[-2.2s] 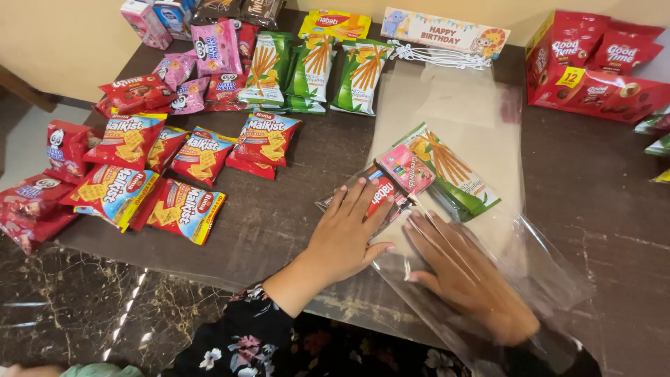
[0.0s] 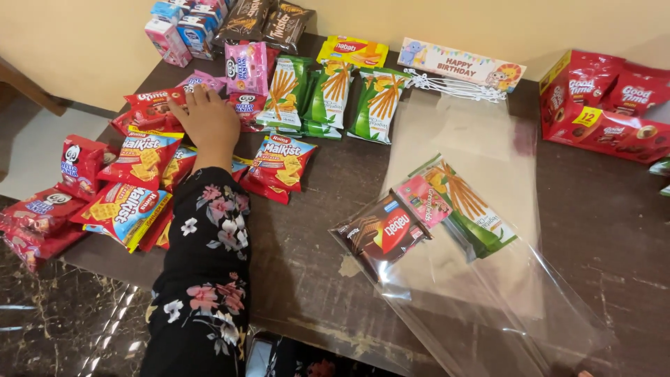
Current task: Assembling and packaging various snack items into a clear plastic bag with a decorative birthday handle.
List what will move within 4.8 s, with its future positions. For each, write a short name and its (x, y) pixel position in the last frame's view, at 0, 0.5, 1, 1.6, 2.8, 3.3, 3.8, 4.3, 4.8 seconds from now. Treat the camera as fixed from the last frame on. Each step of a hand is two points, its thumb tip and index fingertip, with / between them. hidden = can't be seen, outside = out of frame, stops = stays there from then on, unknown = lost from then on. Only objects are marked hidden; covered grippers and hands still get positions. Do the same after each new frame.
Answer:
red Hello Panda packet: (247, 110) (249, 117) (249, 94) (329, 187) outside outside outside outside outside
pink Hello Panda packet: (246, 67) (246, 67) (260, 56) (244, 111) stops
left hand: (229, 101)/(210, 89) (239, 110)/(233, 102) (241, 89)/(236, 86) (306, 175)/(316, 173) outside outside outside outside outside

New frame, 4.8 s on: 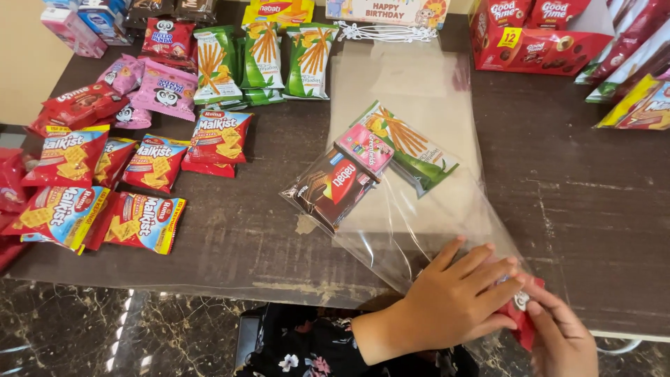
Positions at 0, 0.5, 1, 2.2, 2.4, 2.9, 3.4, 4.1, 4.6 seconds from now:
red Hello Panda packet: (520, 305) (513, 319) (482, 247) (367, 200) (353, 194) (345, 192) (342, 192) (336, 188) (326, 186)
left hand: (520, 319)/(518, 280) (523, 312)/(517, 282) (528, 316)/(522, 281) (547, 328)/(552, 292) (546, 330)/(551, 294) (548, 334)/(549, 294) (546, 346)/(545, 303) (539, 342)/(546, 306) (533, 337)/(545, 309)
right hand: (529, 310)/(521, 286) (524, 318)/(517, 299) (512, 292)/(506, 266) (421, 222)/(389, 198) (393, 232)/(378, 194) (408, 252)/(377, 214) (369, 244)/(357, 201) (364, 236)/(343, 208) (345, 237)/(333, 207)

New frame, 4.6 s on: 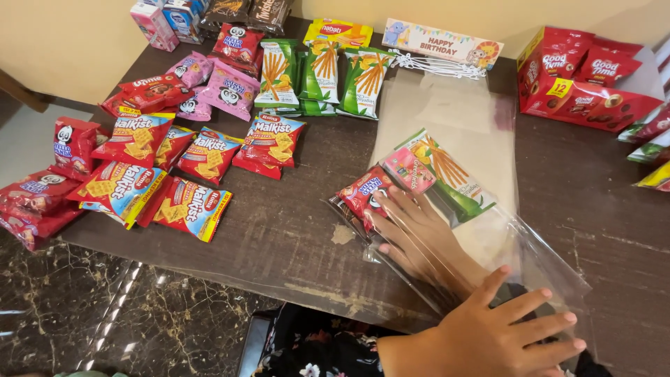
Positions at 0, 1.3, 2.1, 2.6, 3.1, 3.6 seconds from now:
red Hello Panda packet: (368, 196) (387, 198) stops
left hand: (566, 372)/(581, 344) (394, 220)/(393, 180) (395, 221)/(394, 182) (391, 223)/(397, 190) (394, 222)/(398, 186) (394, 227)/(395, 176)
right hand: (379, 247)/(372, 216) (383, 260)/(382, 222) (390, 261)/(389, 219) (393, 254)/(407, 205) (393, 254)/(403, 209) (413, 289)/(418, 238)

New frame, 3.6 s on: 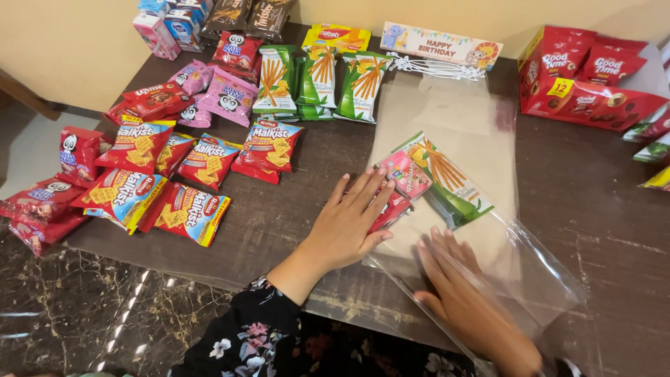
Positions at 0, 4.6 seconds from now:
red Hello Panda packet: (387, 208) (373, 202)
left hand: (393, 234)/(393, 183) (166, 105)/(144, 78)
right hand: (413, 296)/(418, 244) (587, 301)/(611, 278)

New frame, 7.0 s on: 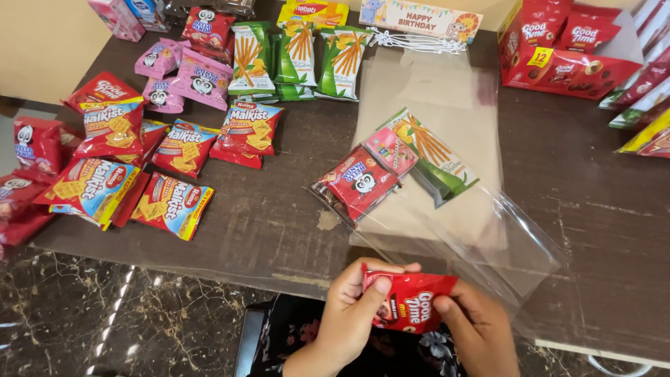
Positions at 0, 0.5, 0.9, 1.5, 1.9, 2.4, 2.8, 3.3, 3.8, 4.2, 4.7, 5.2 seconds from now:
red Good Time cookie packet: (409, 301) (565, 332) (567, 336) (570, 344) (507, 248) (463, 185) (460, 181) (464, 185) (452, 182) (451, 165) stops
clear plastic bag: (433, 212) (433, 212) (430, 210) (448, 209) (448, 210) (453, 215) (455, 215) (456, 219) (454, 218) (453, 218) (455, 216) (449, 220)
left hand: (387, 280)/(400, 276) (505, 324)/(510, 272) (527, 340)/(524, 271) (586, 319)/(575, 274) (586, 320)/(578, 274) (599, 321)/(586, 277) (593, 328)/(583, 279) (606, 334)/(592, 286) (595, 334)/(584, 286) (596, 336)/(582, 291) (595, 336)/(580, 290) (430, 172)/(430, 160)
right hand: (439, 297)/(426, 291) (601, 336)/(585, 316) unknown

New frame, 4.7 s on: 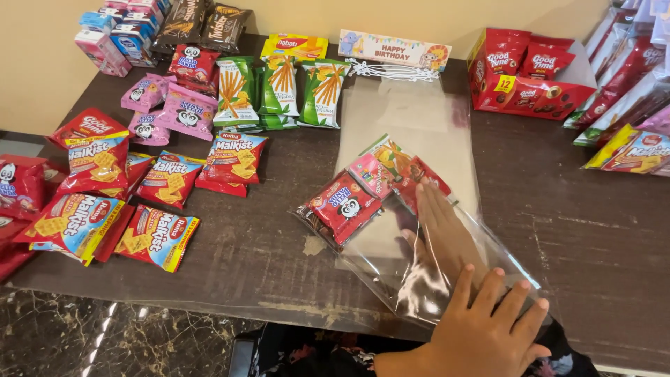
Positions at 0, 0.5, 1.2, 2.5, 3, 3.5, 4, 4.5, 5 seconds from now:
left hand: (556, 348)/(540, 303) (399, 194)/(400, 183) (385, 189)/(396, 177) (388, 189)/(397, 179) (405, 219)/(408, 185) stops
right hand: (404, 234)/(417, 192) (400, 237)/(404, 197) (403, 228)/(400, 205) (400, 233)/(399, 200) (399, 231)/(405, 195) (401, 237)/(409, 198) (413, 239)/(413, 203) (414, 246)/(414, 207) (429, 259)/(425, 215)

